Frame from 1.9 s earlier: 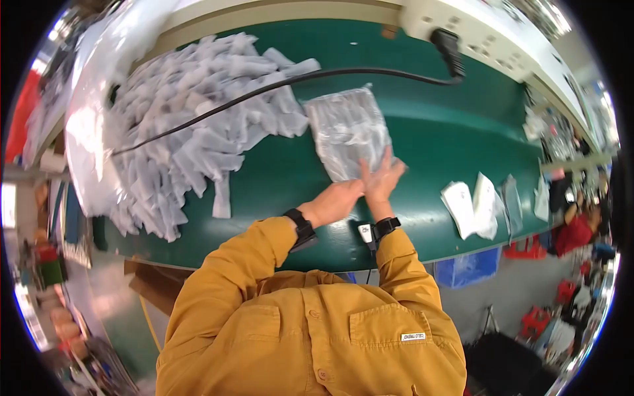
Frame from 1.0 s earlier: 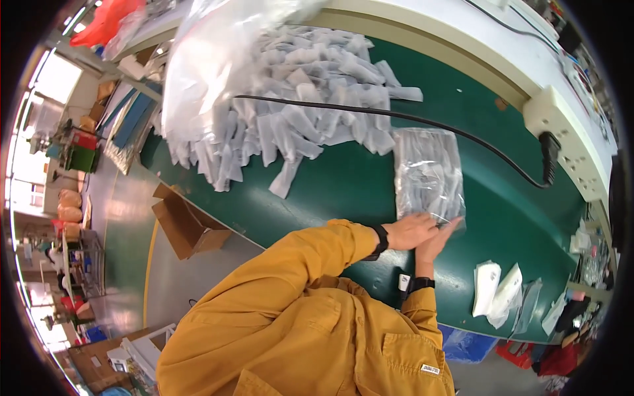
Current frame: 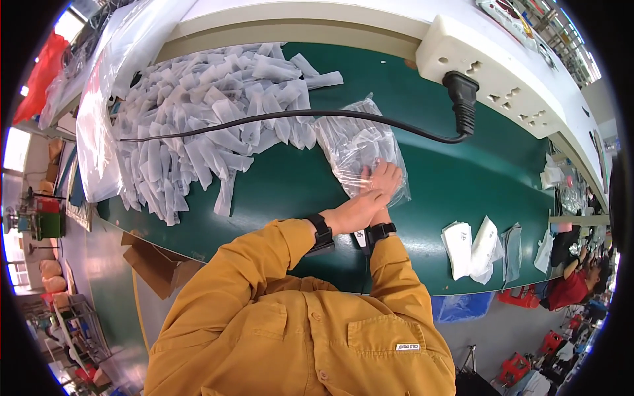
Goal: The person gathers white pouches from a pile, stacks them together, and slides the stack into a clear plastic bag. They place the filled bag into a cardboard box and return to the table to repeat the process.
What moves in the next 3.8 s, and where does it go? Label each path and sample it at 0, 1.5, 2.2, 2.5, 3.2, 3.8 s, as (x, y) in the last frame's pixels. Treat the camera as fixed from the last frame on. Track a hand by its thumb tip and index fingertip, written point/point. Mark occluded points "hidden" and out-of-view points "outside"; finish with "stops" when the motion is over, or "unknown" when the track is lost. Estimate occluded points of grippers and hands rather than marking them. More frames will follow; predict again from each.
clear plastic bag filled with pouches: (362, 150) (370, 153) (359, 153) (356, 154) (351, 172) (351, 172)
small stack of white pouches: (225, 195) (225, 195) (225, 195) (225, 195) (225, 195) (222, 232)
left hand: (378, 208)/(385, 202) (378, 209)/(380, 207) (369, 214)/(369, 212) (371, 210)/(371, 209) (229, 202)/(222, 196) (214, 230)/(217, 220)
right hand: (368, 168)/(378, 160) (416, 195)/(421, 195) (386, 165)/(393, 146) (377, 169)/(379, 149) (312, 174)/(308, 165) (210, 167)/(226, 158)

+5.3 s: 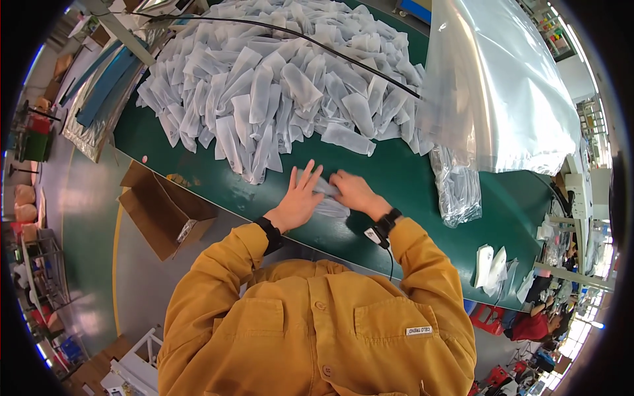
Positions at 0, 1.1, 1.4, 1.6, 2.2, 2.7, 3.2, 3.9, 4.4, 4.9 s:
clear plastic bag filled with pouches: (458, 188) (458, 188) (458, 188) (458, 188) (458, 188) (465, 179) (476, 182) (468, 179) (462, 178) (454, 174)
small stack of white pouches: (330, 201) (343, 201) (344, 200) (343, 199) (439, 238) (467, 235) (460, 206) (452, 186) hidden hidden
left hand: (310, 204)/(321, 191) (320, 209)/(339, 187) (321, 208)/(342, 186) (324, 213)/(347, 188) (418, 224)/(427, 206) (441, 210)/(440, 206) (451, 204)/(450, 205) (442, 214)/(442, 213) (437, 219)/(437, 217) (425, 209)/(428, 207)
right hand: (334, 187)/(339, 175) (356, 174)/(360, 161) (348, 205)/(356, 180) (335, 221)/(349, 188) (425, 255)/(439, 239) (458, 253)/(455, 238) (445, 217)/(456, 199) (427, 196)/(447, 182) (417, 195)/(437, 181) (426, 197)/(427, 199)

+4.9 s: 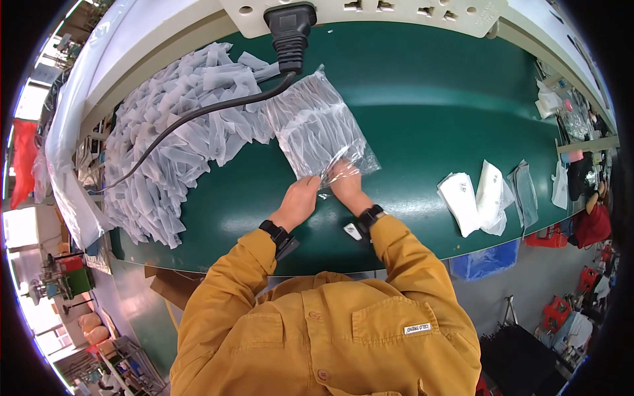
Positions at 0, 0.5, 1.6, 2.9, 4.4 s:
left hand: (316, 188)/(314, 186) (310, 188)/(312, 185) (322, 176)/(329, 150) (312, 152)/(325, 137) (311, 172)/(312, 180)
right hand: (329, 168)/(334, 169) (313, 172)/(319, 173) (342, 144)/(353, 154) (339, 162)/(350, 160) (367, 148)/(368, 146)

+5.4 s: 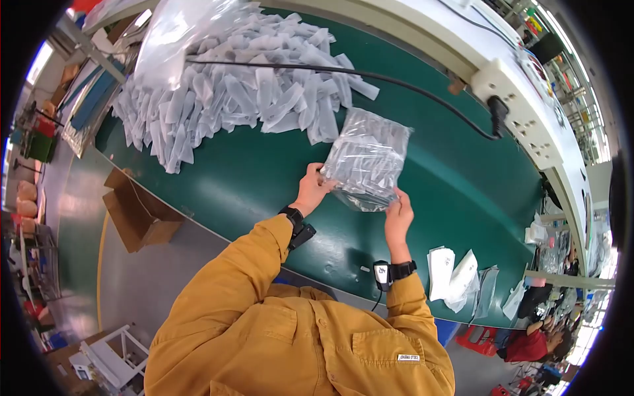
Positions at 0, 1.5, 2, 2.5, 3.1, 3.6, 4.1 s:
clear plastic bag filled with pouches: (367, 158) (91, 213) (128, 211) (155, 217) (163, 222) stops
left hand: (332, 181)/(323, 167) (80, 228)/(77, 230) (119, 222)/(117, 221) (149, 230)/(150, 230) (164, 240)/(165, 240) (164, 244)/(167, 247) (152, 225)/(152, 223)
right hand: (395, 202)/(393, 190) (100, 194)/(97, 201) (142, 199)/(139, 203) (171, 208)/(171, 211) (176, 223)/(177, 221) stops

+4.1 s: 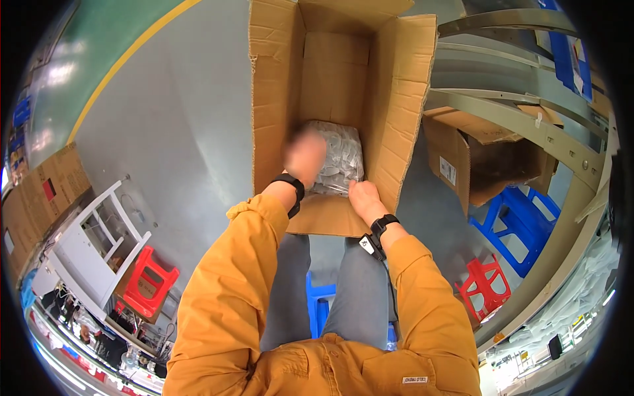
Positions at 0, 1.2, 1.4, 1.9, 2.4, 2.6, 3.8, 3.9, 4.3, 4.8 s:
clear plastic bag filled with pouches: (333, 156) (326, 166) (334, 161) (325, 163) (328, 174) (328, 174) hidden hidden hidden hidden
left hand: (313, 153)/(313, 147) (312, 189)/(311, 173) (313, 190)/(311, 170) (309, 207)/(310, 199) (295, 256)/(293, 245) (284, 271)/(282, 259) outside outside unknown
right hand: (353, 189)/(355, 192) (313, 132)/(323, 126) (331, 140)/(344, 132) (334, 174)/(344, 156) (357, 218)/(358, 209) (380, 248)/(380, 240) outside outside unknown

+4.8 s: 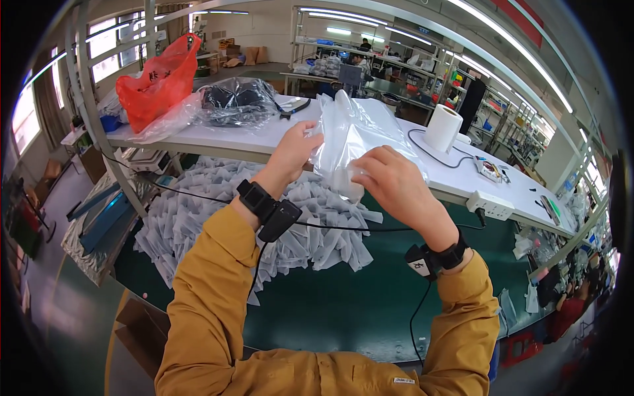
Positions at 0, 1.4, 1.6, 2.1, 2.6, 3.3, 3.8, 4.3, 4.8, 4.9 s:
empty clear plastic bag: hidden (353, 145) (346, 130) (340, 256) (292, 297) (336, 295) (350, 295) (360, 304) stops
pile of clear plastic bags: (355, 141) (326, 138) (326, 132) (365, 160) stops
left hand: (325, 133)/(320, 126) (350, 207)/(349, 161) (346, 183)/(343, 144) (267, 272)/(276, 246) (254, 279)/(264, 266) (293, 272)/(298, 261) (374, 316)/(376, 307) (387, 315)/(384, 312) (381, 310)/(379, 311) (381, 312)/(379, 314)
right hand: (360, 182)/(361, 163) (374, 115)/(384, 117) (364, 124)/(374, 122) (313, 302)/(315, 298) (358, 271)/(351, 277) (390, 279)/(391, 286) (376, 305)/(376, 312) (385, 311)/(385, 318) (392, 309)/(391, 315) (391, 308)/(389, 313)

